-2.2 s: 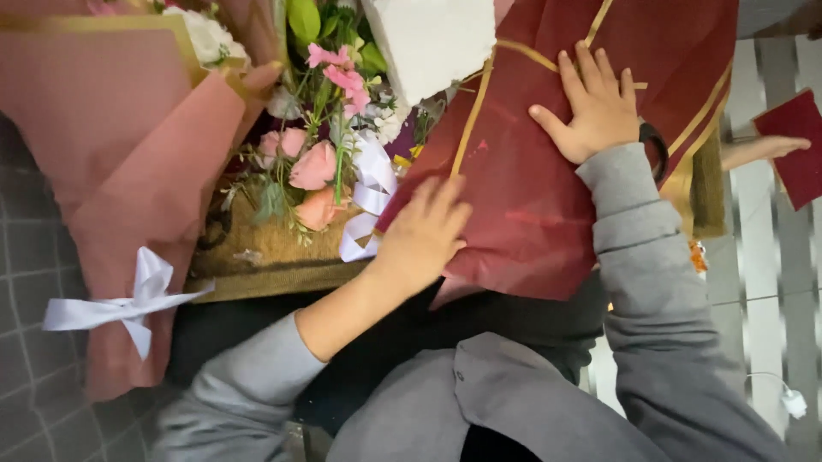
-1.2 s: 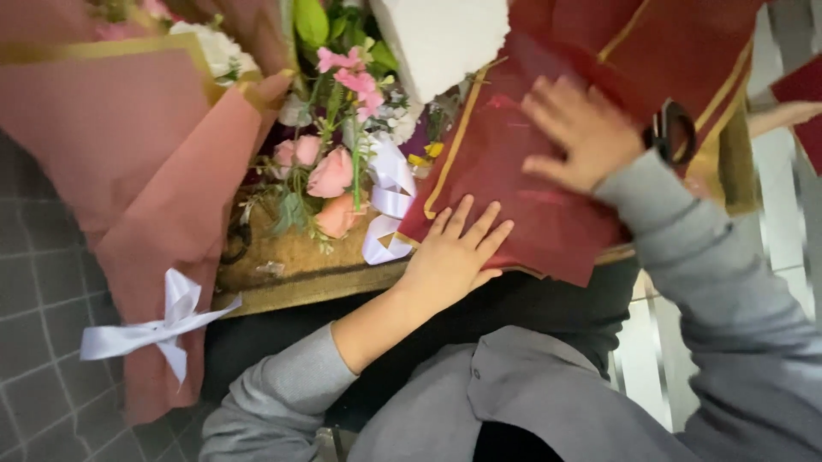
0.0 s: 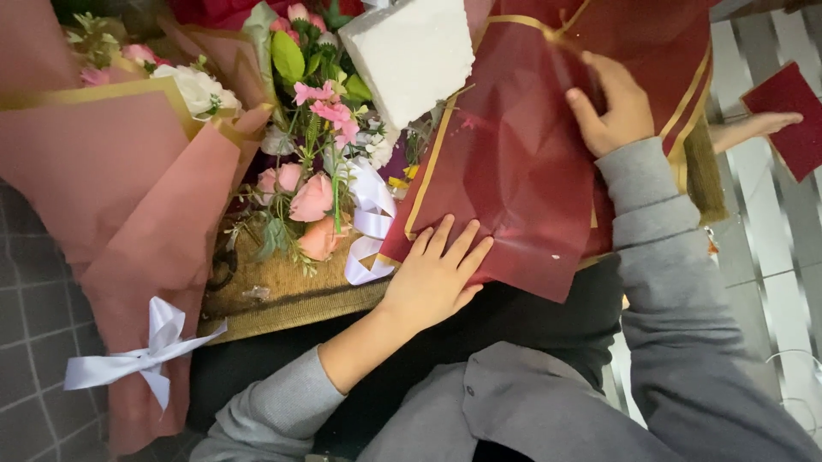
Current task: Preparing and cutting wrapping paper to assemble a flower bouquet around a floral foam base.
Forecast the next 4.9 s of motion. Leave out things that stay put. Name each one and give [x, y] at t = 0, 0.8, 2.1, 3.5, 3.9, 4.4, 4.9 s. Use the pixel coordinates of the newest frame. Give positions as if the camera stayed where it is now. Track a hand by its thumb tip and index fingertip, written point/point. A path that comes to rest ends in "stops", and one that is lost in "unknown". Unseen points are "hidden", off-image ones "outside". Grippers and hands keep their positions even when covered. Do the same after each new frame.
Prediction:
small burgundy gold-edged wrapping sheet: [514, 154] [512, 182] [510, 176] [524, 173] [524, 176] [523, 184] [544, 186]
left hand: [480, 285]/[486, 236] [476, 294]/[497, 253] [468, 284]/[494, 248] [481, 287]/[504, 239] [485, 243]/[461, 193] [461, 221]/[446, 179] [477, 225]/[504, 191]
right hand: [576, 96]/[585, 57] [601, 86]/[587, 65] [458, 232]/[429, 192] [484, 135]/[476, 115] [486, 125]/[479, 115] [476, 146]/[453, 124] [508, 147]/[472, 132]

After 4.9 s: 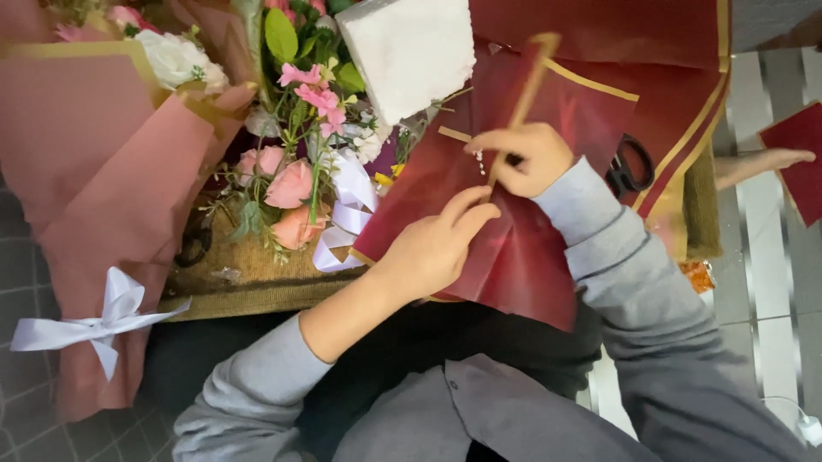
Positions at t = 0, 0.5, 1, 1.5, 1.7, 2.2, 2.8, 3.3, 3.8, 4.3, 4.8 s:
small burgundy gold-edged wrapping sheet: [533, 212] [526, 199] [514, 200] [514, 197] [514, 201] [513, 205] [513, 204] [513, 206] stops
left hand: [461, 241]/[491, 212] [479, 159]/[485, 113] [470, 149]/[475, 142] [474, 149]/[477, 132] [480, 154]/[468, 138] [461, 148]/[461, 148] [471, 159]/[454, 162] [477, 173]/[457, 159] [464, 156]/[458, 154] [465, 154]/[459, 163] [468, 155]/[456, 156]
right hand: [504, 167]/[469, 148] [492, 140]/[485, 121] [489, 143]/[495, 114] [490, 136]/[499, 110] [488, 142]/[496, 116] [482, 142]/[487, 120] [481, 143]/[486, 121] [481, 145]/[483, 124] stops

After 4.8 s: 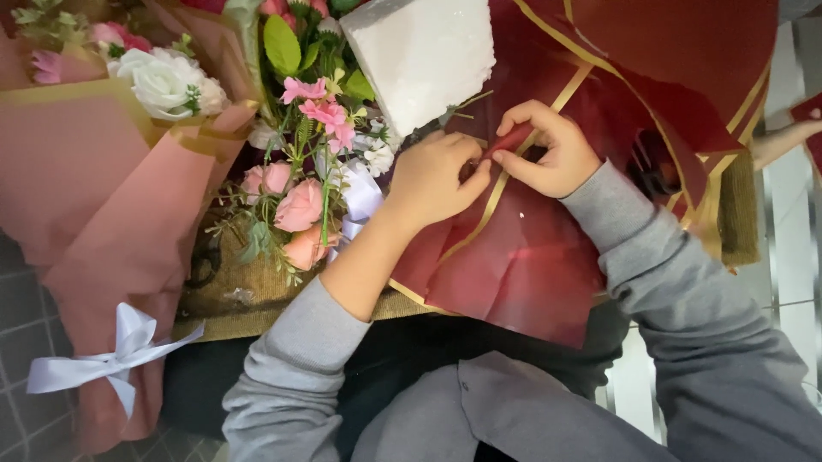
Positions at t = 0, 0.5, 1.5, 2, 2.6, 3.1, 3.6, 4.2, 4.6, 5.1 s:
left hand: [489, 165]/[473, 165] [484, 165]/[472, 169] [480, 164]/[474, 162] [484, 169]/[461, 166] [466, 158]/[467, 152] [487, 174]/[466, 173] [472, 185]/[465, 176] [460, 163]/[463, 176] [472, 163]/[468, 163] [473, 164]/[467, 165]
right hand: [500, 154]/[500, 131] [497, 156]/[502, 131] [497, 150]/[500, 127] [495, 151]/[498, 127] [497, 153]/[498, 126] [496, 150]/[497, 123] [496, 150]/[496, 121] [494, 155]/[494, 125] [491, 154]/[490, 123] [486, 160]/[484, 129]

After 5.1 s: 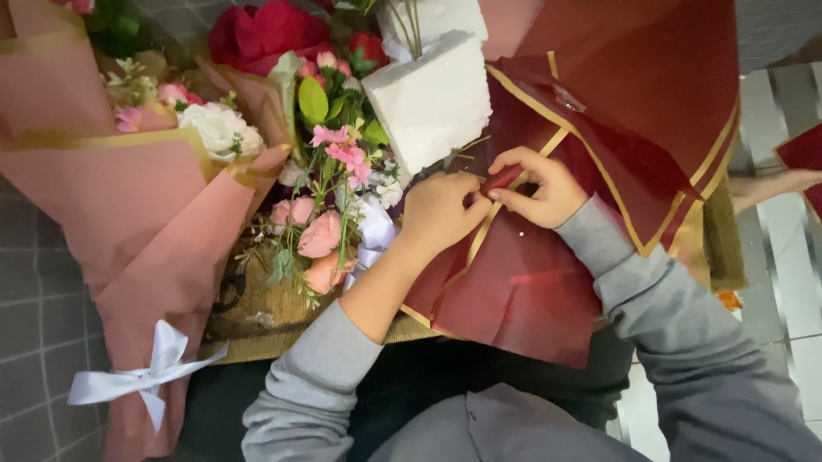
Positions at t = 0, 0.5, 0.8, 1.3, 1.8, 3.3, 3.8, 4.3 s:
small burgundy gold-edged wrapping sheet: [529, 250] [531, 251] [531, 246] [532, 241] [505, 251] [501, 271] [511, 263] [527, 232]
large burgundy gold-edged wrapping sheet: [635, 131] [635, 131] [635, 131] [663, 88] [659, 78] [668, 88] [689, 115] [652, 140]
left hand: [480, 198]/[474, 199] [487, 207]/[475, 190] [481, 217]/[474, 182] [475, 212]/[473, 185] [450, 198]/[459, 188] [481, 229]/[498, 181] [487, 221]/[494, 176] [481, 203]/[456, 216]
right hand: [491, 195]/[489, 168] [498, 189]/[498, 157] [530, 175]/[547, 122] [640, 93]/[667, 68] [611, 99]/[624, 72] [572, 146]/[589, 90] [617, 106]/[623, 79] [675, 121]/[657, 121]

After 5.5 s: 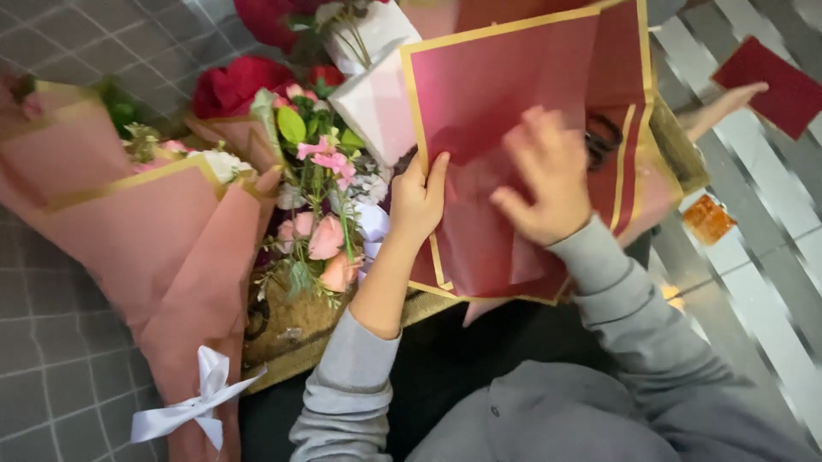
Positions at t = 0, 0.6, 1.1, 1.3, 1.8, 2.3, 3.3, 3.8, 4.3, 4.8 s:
small burgundy gold-edged wrapping sheet: [503, 154] [507, 176] [524, 190] [517, 200] [515, 204] [517, 202] [513, 171] stops
left hand: [443, 161]/[441, 156] [464, 177]/[437, 147] [516, 252]/[500, 169] [518, 251]/[499, 174] [516, 254]/[497, 150] [517, 257]/[491, 152] [520, 251]/[483, 149] [496, 186]/[477, 143] [507, 219]/[481, 151] [502, 236]/[473, 154]
right hand: [493, 192]/[507, 134] [548, 159]/[568, 109] [542, 159]/[556, 129] [497, 210]/[508, 157] [504, 236]/[494, 180] [518, 227]/[537, 151] [494, 141]/[494, 89] [491, 144]/[492, 92] [493, 144]/[493, 92] [490, 234]/[474, 179]

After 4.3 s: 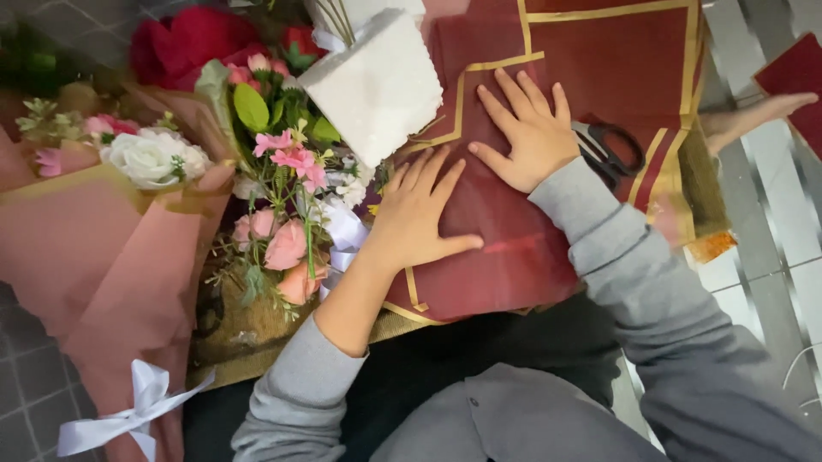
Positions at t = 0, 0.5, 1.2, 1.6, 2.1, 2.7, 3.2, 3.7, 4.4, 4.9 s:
small burgundy gold-edged wrapping sheet: [488, 193] [486, 197] [473, 210] [483, 219] [483, 219] [493, 198] [500, 201] [502, 204] [500, 203] [499, 214]
left hand: [479, 242]/[460, 161] [472, 258]/[452, 159] [549, 248]/[588, 218] [671, 319]/[685, 309] [659, 390]/[721, 381] [484, 258]/[478, 184] [478, 256]/[475, 176] [477, 274]/[456, 166] [475, 272]/[449, 159] [466, 273]/[470, 189]
right hand: [475, 150]/[483, 89] [458, 257]/[447, 195] [455, 171]/[438, 107] [414, 139]/[416, 68] [545, 59]/outside [490, 227]/[491, 188] [478, 177]/[467, 142] [462, 241]/[460, 151] [462, 238]/[466, 146] [519, 198]/[510, 145]

